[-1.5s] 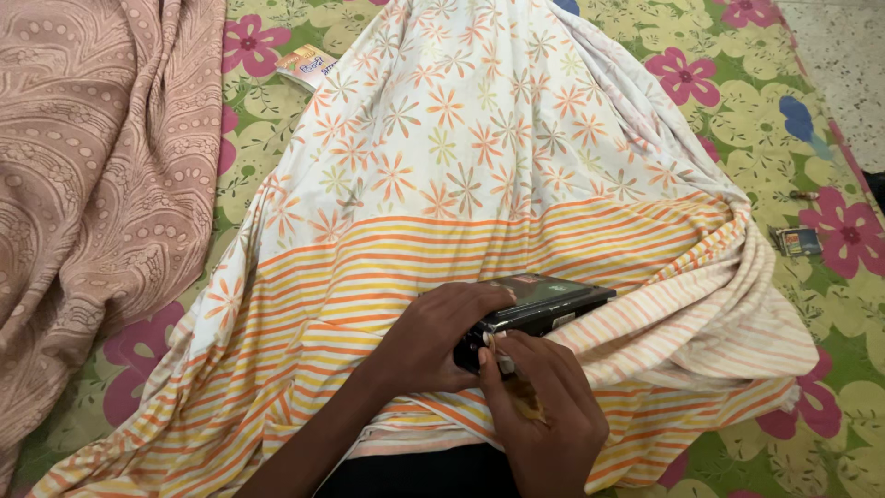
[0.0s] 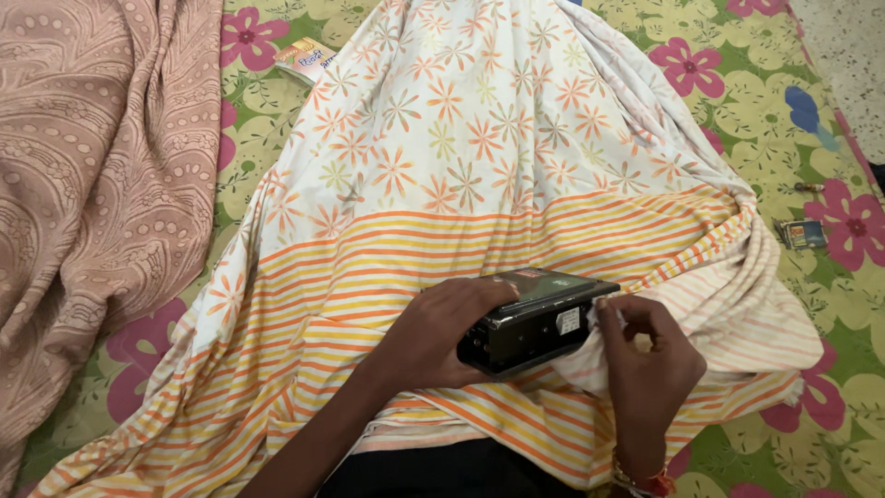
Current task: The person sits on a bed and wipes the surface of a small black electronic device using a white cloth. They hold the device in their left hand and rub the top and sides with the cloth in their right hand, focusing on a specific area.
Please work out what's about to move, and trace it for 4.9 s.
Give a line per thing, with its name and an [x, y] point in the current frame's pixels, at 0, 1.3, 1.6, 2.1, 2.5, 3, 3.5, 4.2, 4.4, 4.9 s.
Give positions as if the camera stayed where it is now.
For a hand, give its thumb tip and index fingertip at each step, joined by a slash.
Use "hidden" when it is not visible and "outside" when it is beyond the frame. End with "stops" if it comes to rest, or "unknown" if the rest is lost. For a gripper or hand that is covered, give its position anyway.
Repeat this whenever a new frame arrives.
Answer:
right hand: [605, 303]/[619, 304] [614, 297]/[627, 295] [618, 296]/[627, 297] [621, 307]/[631, 309] [617, 309]/[622, 302] [612, 301]/[617, 296] [619, 296]/[630, 299] [585, 302]/[596, 302] [616, 296]/[630, 298] [517, 332]/[530, 324]

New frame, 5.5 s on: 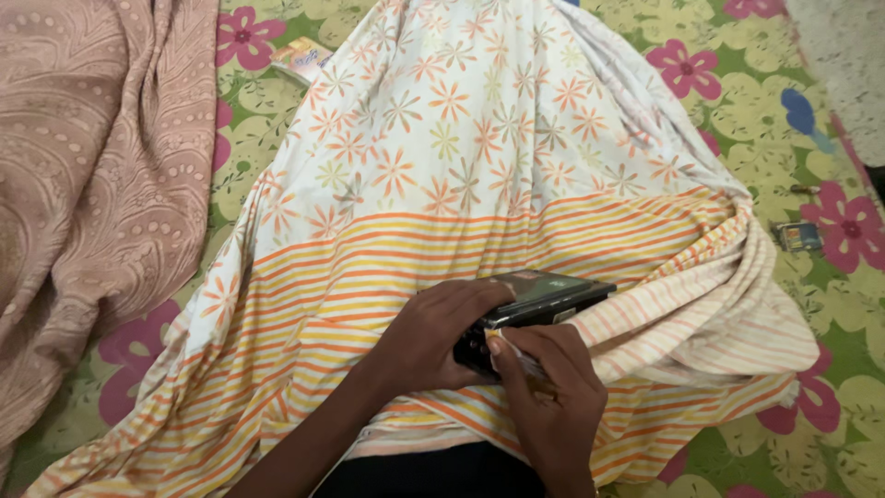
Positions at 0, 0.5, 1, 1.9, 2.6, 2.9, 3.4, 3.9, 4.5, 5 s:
white cloth with orange stripes and flowers: [671, 314] [671, 316] [667, 311] [668, 314] [668, 315] [668, 315] [666, 315] [666, 316] [684, 314] [695, 311]
left hand: [496, 362]/[507, 291] [503, 376]/[507, 293] [500, 376]/[507, 293] [479, 375]/[507, 294] [484, 379]/[508, 299] [486, 383]/[508, 298] [492, 381]/[511, 303] [491, 381]/[507, 299] [492, 379]/[509, 298] [497, 375]/[508, 297]
right hand: [497, 342]/[507, 329] [494, 361]/[504, 342] [506, 352]/[504, 338] [499, 383]/[495, 360] [521, 390]/[495, 364] [497, 382]/[500, 356] [513, 392]/[503, 368] [509, 387]/[497, 368] [552, 378]/[532, 357] [617, 341]/[600, 323]

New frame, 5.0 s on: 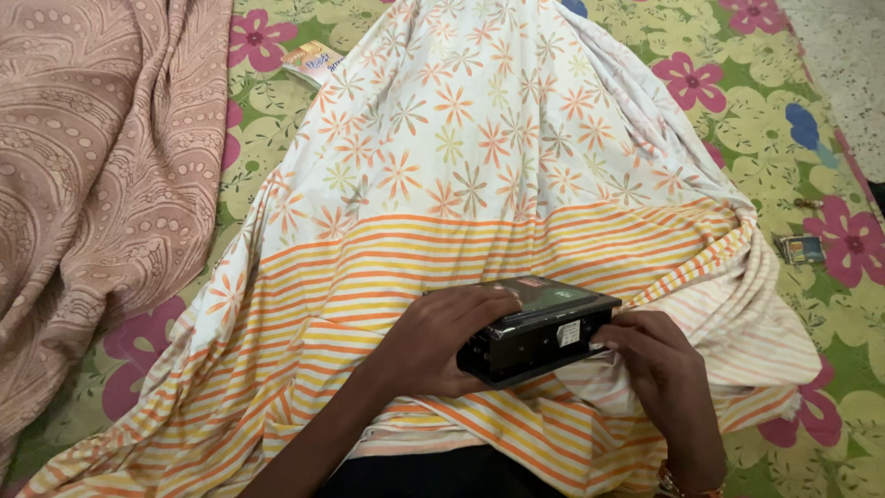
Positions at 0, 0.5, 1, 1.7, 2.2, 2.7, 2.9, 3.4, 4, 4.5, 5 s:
right hand: [620, 350]/[604, 331] [612, 346]/[605, 336] [616, 341]/[610, 332] [650, 332]/[649, 321] [621, 328]/[616, 320] [634, 327]/[634, 316] [608, 325]/[613, 313] [594, 333]/[603, 323] [616, 324]/[615, 314] [610, 321]/[624, 313] [602, 326]/[611, 313]

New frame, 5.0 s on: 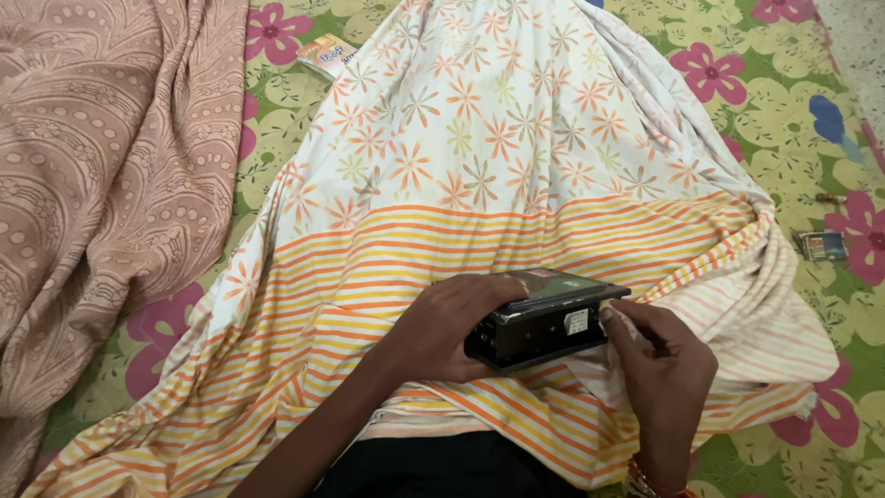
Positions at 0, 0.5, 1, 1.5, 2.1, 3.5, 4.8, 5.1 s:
right hand: [611, 317]/[620, 305] [606, 321]/[614, 303] [601, 324]/[608, 303] [600, 316]/[613, 304] [615, 309]/[629, 307] [582, 323]/[593, 311] [602, 324]/[612, 315] [574, 342]/[582, 332]

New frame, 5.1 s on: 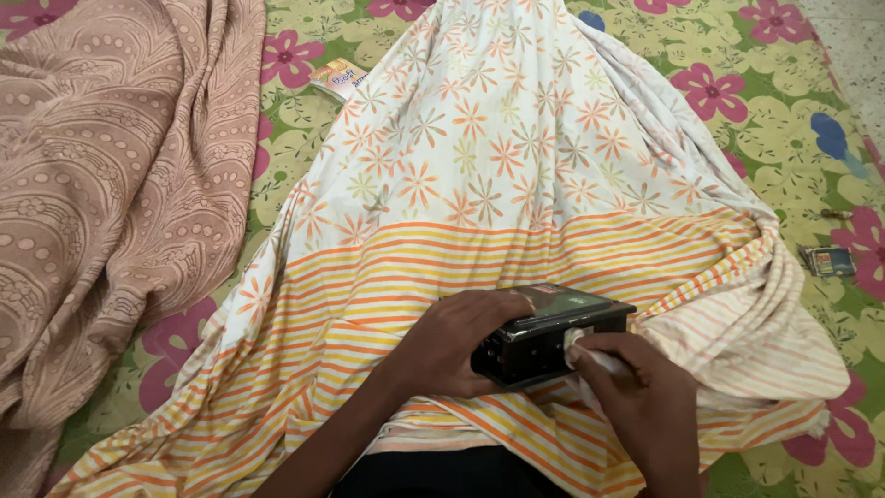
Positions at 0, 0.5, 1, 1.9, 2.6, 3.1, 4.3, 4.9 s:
small black electronic device: [549, 332] [548, 331] [548, 326] [551, 323] [551, 325] [540, 321] [536, 318] [533, 319]
white cloth with orange stripes and flowers: [709, 331] [705, 331] [700, 330] [691, 336] [707, 332] [710, 334] [687, 332] [691, 330]
left hand: [509, 381]/[526, 311] [510, 382]/[527, 309] [515, 379]/[527, 305] [518, 384]/[524, 308] [519, 380]/[533, 295] [517, 357]/[522, 286] [512, 360]/[506, 289] [512, 362]/[507, 287]
right hand: [579, 357]/[587, 347] [578, 357]/[586, 343] [562, 355]/[570, 344] [526, 368]/[533, 351] [583, 348]/[590, 336] [602, 322]/[607, 307] [536, 342]/[544, 326] [551, 338]/[554, 327]

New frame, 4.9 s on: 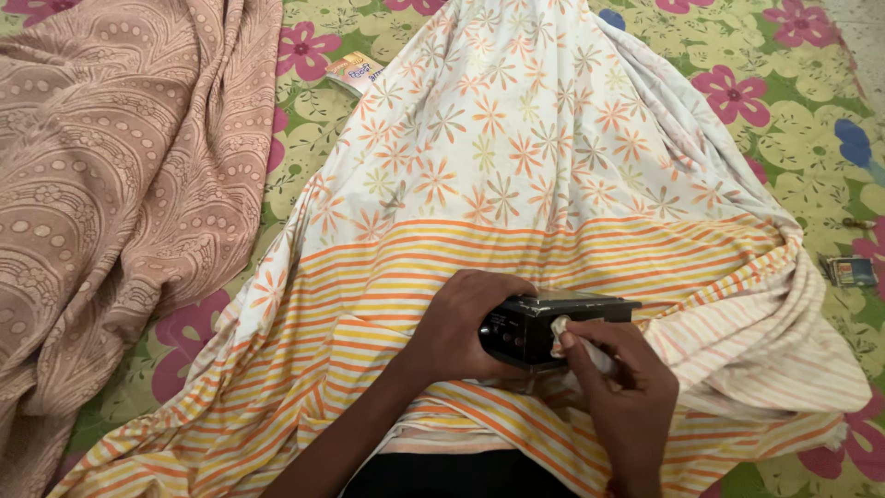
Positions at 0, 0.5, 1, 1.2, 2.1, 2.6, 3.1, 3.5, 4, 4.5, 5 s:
right hand: [572, 345]/[575, 333] [574, 350]/[583, 336] [561, 353]/[575, 341] [572, 353]/[581, 340] [588, 350]/[594, 337] [552, 367]/[553, 350] [608, 352]/[606, 337] [552, 384]/[547, 361] [581, 386]/[564, 358] [542, 384]/[543, 357] [535, 365]/[549, 360]

